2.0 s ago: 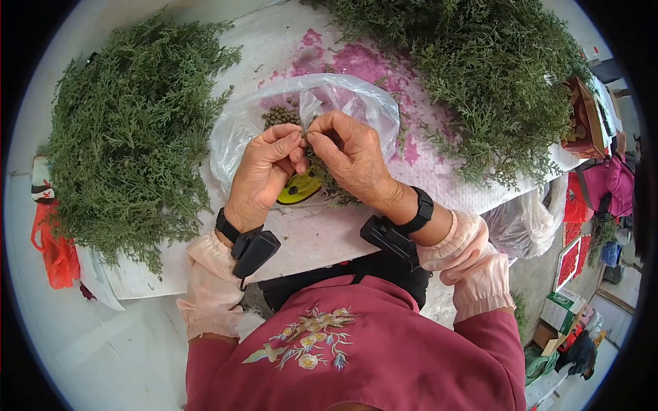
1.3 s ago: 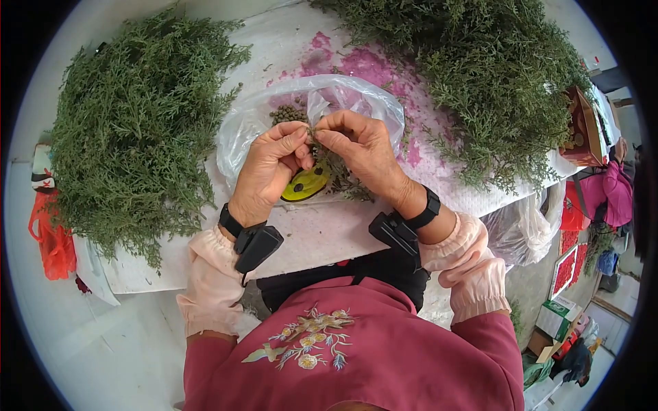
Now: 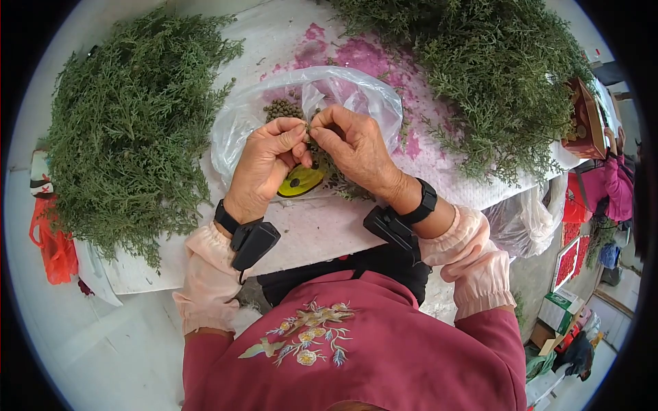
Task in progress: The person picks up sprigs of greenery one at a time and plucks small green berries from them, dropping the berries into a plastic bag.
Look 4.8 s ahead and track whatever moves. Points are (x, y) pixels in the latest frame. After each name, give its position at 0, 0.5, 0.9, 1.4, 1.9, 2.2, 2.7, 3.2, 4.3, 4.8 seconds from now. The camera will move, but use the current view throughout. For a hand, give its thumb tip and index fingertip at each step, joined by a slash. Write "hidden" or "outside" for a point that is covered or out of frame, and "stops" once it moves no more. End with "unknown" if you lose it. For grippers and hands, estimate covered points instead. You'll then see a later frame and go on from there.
small green cypress sprig: (332, 170) (338, 167) (338, 168) (320, 153) hidden hidden hidden hidden hidden hidden
small green cypress sprig: hidden hidden hidden hidden hidden hidden (439, 102) (397, 128) (383, 201) (350, 187)
left hand: (298, 126)/(303, 123) (296, 126)/(303, 121) (299, 128)/(307, 124) (328, 157)/(333, 139) (31, 143)/(41, 127) (69, 127)/(72, 118) (79, 127)/(80, 111) (328, 205)/(317, 136) (380, 182)/(377, 191) (294, 144)/(294, 134)
right hand: (317, 130)/(319, 131) (318, 129)/(317, 132) (318, 130)/(319, 134) (321, 127)/(318, 122) (410, 105)/(394, 85) (401, 122)/(382, 100) (444, 118)/(443, 104) (428, 153)/(423, 120) (366, 162)/(359, 150) (336, 144)/(328, 139)

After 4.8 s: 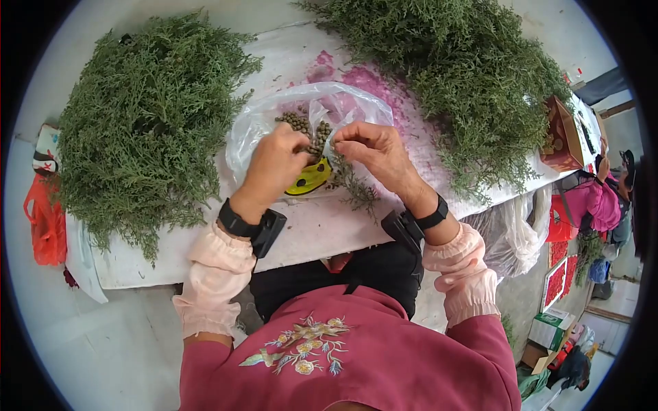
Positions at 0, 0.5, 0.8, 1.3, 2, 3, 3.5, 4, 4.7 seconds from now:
small green cypress sprig: (352, 183) (339, 171) stops
left hand: (305, 147)/(305, 138) (302, 159)/(303, 153) (304, 152)/(305, 148) (305, 129)/(314, 126) stops
right hand: (342, 146)/(336, 142) (324, 140)/(322, 139) (327, 142)/(326, 143) (329, 135)/(327, 136) stops

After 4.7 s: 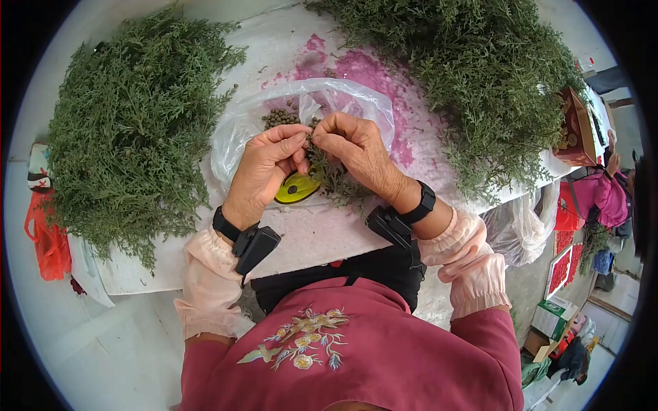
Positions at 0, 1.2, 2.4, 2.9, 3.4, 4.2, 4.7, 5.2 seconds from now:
small green cypress sprig: (334, 178) (335, 177) (310, 166) hidden hidden hidden hidden hidden
small green cypress sprig: hidden hidden hidden hidden (464, 176) (427, 163) (378, 209) (378, 232)
left hand: (297, 135)/(306, 131) (299, 135)/(307, 131) (302, 151)/(302, 123) (37, 155)/(29, 139) (368, 174)/(374, 147) (432, 163)/(430, 159) (383, 201)/(387, 206) (380, 234)/(384, 233)

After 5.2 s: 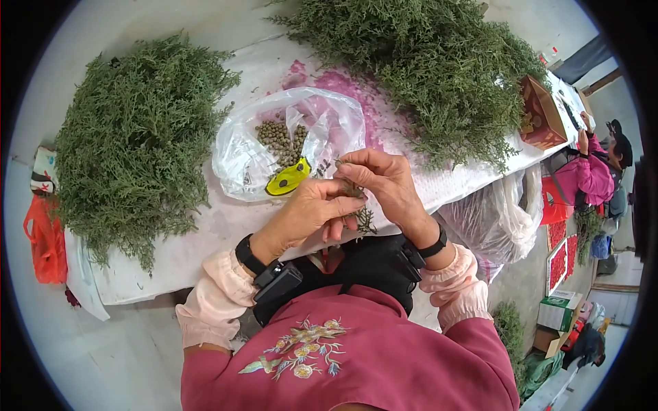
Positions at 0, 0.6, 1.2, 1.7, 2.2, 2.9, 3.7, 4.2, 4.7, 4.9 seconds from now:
small green cypress sprig: (357, 202) (350, 184) (332, 191) (318, 181) (314, 172) (316, 175) stops
left hand: (358, 203)/(363, 205) (329, 166)/(335, 167) (308, 161)/(308, 159) (287, 164)/(289, 159) (278, 136)/(285, 132) (281, 139)/(291, 135) (281, 138)/(291, 134) unknown
right hand: (348, 169)/(342, 166) (345, 179)/(354, 169) (325, 158)/(319, 161) (305, 142)/(303, 146) stops

